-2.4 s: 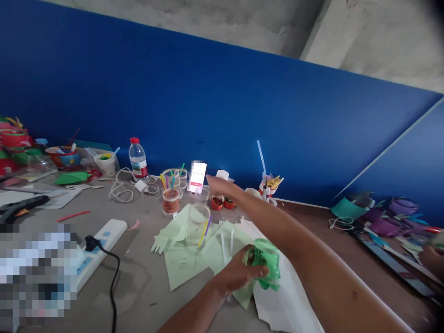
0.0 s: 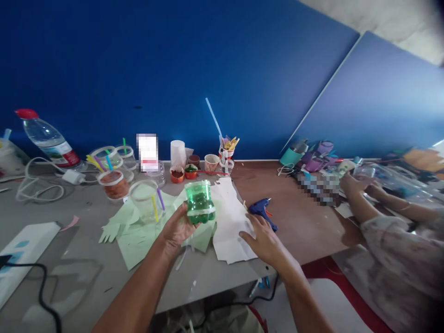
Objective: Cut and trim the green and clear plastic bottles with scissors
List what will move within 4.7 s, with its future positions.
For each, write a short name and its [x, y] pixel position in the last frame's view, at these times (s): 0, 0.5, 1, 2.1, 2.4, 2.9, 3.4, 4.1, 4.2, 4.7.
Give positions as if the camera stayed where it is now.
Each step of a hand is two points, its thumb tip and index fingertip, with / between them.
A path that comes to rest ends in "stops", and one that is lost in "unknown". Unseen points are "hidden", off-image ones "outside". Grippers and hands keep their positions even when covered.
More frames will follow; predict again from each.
green plastic bottle section: [200, 202] [204, 202] [207, 205] [211, 207] [208, 212] [207, 213] [208, 213] [208, 210] stops
black-handled scissors: hidden hidden [237, 201] [248, 177] [231, 199] [222, 218] stops
blue hot glue gun: [262, 211] [262, 211] [262, 211] [262, 211] [262, 211] [262, 211] [262, 209] [243, 223] [244, 224] [259, 221]
torn white paper sheet: [230, 223] [228, 223] [219, 231] stops
flat wooden stick: [246, 206] [246, 206] [241, 215] [255, 205] stops
left hand: [188, 202]/[202, 199] [192, 202]/[203, 199] [198, 204]/[207, 201] [204, 205]/[213, 204] [197, 211]/[214, 203] [197, 207]/[213, 204] [200, 207]/[212, 206] [198, 206]/[211, 203] [199, 207]/[211, 202] [198, 206]/[209, 206]
right hand: [244, 233]/[244, 215] [243, 229]/[244, 215] [237, 224]/[236, 213] [250, 183]/[249, 178] [238, 216]/[233, 202] [238, 228]/[231, 212] [263, 219]/[267, 210] [252, 234]/[243, 219] [254, 233]/[245, 218] [267, 231]/[260, 218]

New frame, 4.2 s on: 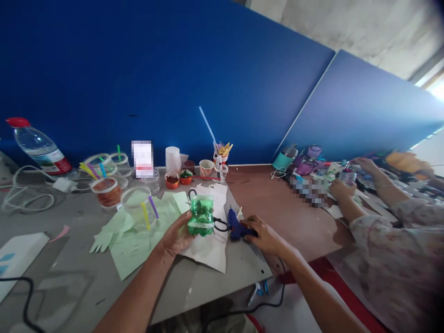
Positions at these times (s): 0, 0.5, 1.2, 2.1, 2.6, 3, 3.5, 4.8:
green plastic bottle section: [202, 216] [201, 214] [203, 215] [195, 211] [189, 202] [187, 201] [184, 200] [201, 214]
black-handled scissors: [216, 221] [216, 221] [216, 221] [210, 213] [206, 186] [213, 186] [216, 190] [219, 197]
blue hot glue gun: [238, 228] [253, 225] [239, 214] [245, 204] stops
left hand: [193, 212]/[205, 207] [193, 211]/[203, 211] [194, 212]/[203, 211] [184, 208]/[195, 205] [181, 202]/[188, 198] [180, 201]/[186, 199] [175, 201]/[182, 196] [192, 210]/[201, 210]
right hand: [248, 237]/[239, 222] [261, 234]/[254, 221] [244, 224]/[241, 212] [207, 222]/[201, 205] [209, 199]/[205, 188] [218, 195]/[207, 188] [218, 191]/[210, 191] [217, 190]/[207, 191]

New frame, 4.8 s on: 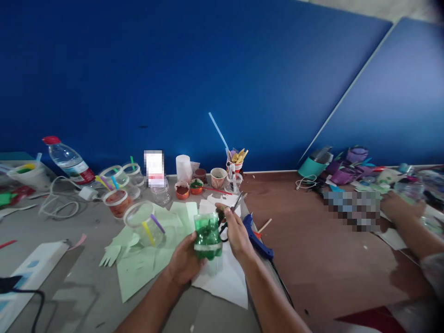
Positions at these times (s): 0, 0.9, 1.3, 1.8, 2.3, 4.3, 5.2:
green plastic bottle section: [207, 235] [194, 228] [198, 224] [191, 221] [191, 220] [185, 215] [190, 220]
black-handled scissors: [228, 217] [216, 218] [228, 205] [220, 225] stops
left hand: [197, 230]/[209, 229] [188, 221]/[203, 222] [190, 219]/[201, 217] [183, 218]/[187, 218] [185, 219]/[188, 217] [176, 214]/[182, 211] [186, 218]/[188, 217]
right hand: [226, 208]/[217, 206] [208, 231]/[204, 210] [228, 212]/[222, 198] [230, 226]/[215, 230] [225, 225]/[214, 229] [227, 226]/[215, 228] [222, 227]/[214, 230]

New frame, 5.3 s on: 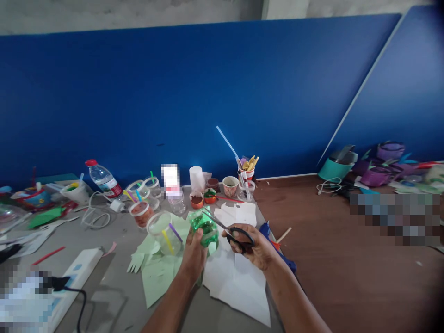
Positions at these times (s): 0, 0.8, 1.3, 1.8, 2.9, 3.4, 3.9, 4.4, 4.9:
green plastic bottle section: [205, 228] [199, 223] [209, 229] [205, 225] [217, 229] [226, 226] [220, 231] stops
black-handled scissors: [230, 232] [227, 234] [242, 227] [228, 228] [232, 244] stops
left hand: [201, 227]/[202, 224] [200, 226]/[197, 218] [201, 228]/[205, 228] [192, 226]/[203, 222] [209, 229]/[216, 223] [207, 229]/[207, 220] [205, 231]/[207, 230] stops
right hand: [234, 235]/[227, 238] [229, 236]/[222, 238] [233, 222]/[228, 219] [228, 236]/[226, 222] [221, 231]/[217, 216] [222, 236]/[224, 215] [217, 242]/[218, 223] [216, 244]/[217, 219] [217, 243]/[217, 226]

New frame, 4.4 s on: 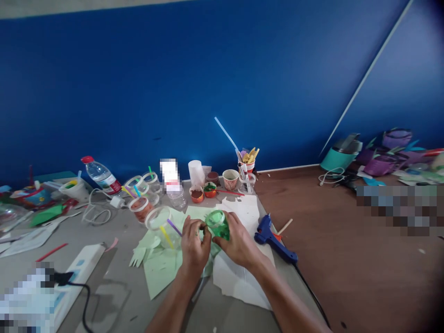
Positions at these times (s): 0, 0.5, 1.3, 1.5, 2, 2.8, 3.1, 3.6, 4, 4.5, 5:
green plastic bottle section: [218, 225] [218, 225] [220, 224] [220, 223] [220, 224] [223, 226] [230, 220] [226, 225] [232, 220] [221, 220] [218, 223]
left hand: [205, 227]/[207, 227] [204, 226]/[206, 227] [207, 225]/[210, 223] [207, 225]/[211, 224] [206, 226]/[210, 225] [207, 224]/[209, 225] [202, 220]/[204, 219] [211, 223]/[212, 234] [203, 221]/[210, 229] [207, 221]/[207, 218] [205, 223]/[207, 223]
right hand: [217, 237]/[217, 213] [217, 236]/[217, 220] [218, 234]/[219, 215] [218, 234]/[219, 215] [219, 236]/[220, 214] [221, 233]/[220, 224] [225, 226]/[224, 216] [224, 232]/[222, 220] [228, 221]/[228, 207] [220, 231]/[223, 206] [220, 231]/[221, 207]

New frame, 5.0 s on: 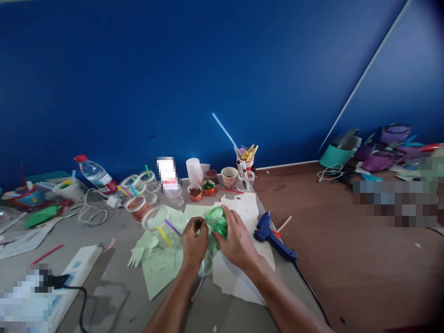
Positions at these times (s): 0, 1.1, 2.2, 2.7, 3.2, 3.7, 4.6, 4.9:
green plastic bottle section: [217, 222] [220, 220] [220, 222] [224, 229] [227, 229] [231, 228] [219, 217] [223, 217]
left hand: [204, 223]/[206, 223] [208, 221]/[209, 217] [205, 225]/[206, 227] [203, 225]/[205, 226] [206, 225]/[207, 230] [200, 218]/[211, 214] [205, 219]/[207, 221] [212, 222]/[214, 222]
right hand: [219, 230]/[220, 206] [220, 228]/[222, 205] [221, 229]/[221, 208] [222, 229]/[219, 217] unknown

